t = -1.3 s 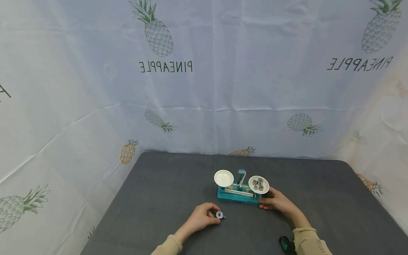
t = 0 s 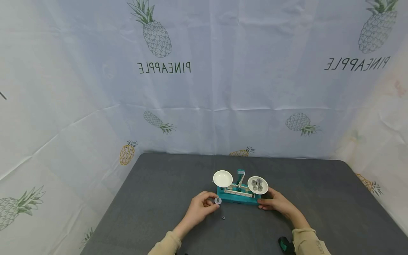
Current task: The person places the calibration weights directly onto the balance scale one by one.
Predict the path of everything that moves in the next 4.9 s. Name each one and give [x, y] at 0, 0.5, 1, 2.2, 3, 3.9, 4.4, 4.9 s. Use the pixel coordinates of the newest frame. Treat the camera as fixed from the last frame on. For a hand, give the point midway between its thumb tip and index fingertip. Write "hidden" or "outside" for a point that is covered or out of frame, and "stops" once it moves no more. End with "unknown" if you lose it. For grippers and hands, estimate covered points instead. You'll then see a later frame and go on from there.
large silver calibration weight: [218, 201] [218, 185] [220, 172] [225, 174] stops
left hand: [219, 205] [219, 188] [221, 175] [225, 176] [224, 174] [224, 189] [224, 202] [222, 211]

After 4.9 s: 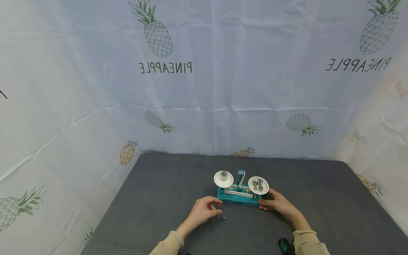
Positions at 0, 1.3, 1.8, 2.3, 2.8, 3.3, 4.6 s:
small silver calibration weight: [224, 218] [224, 218] [225, 218] [225, 218] [224, 217] [219, 204] [222, 180]
left hand: [222, 211] [226, 221] [225, 222] [225, 223] [224, 220] [220, 207] [222, 182]

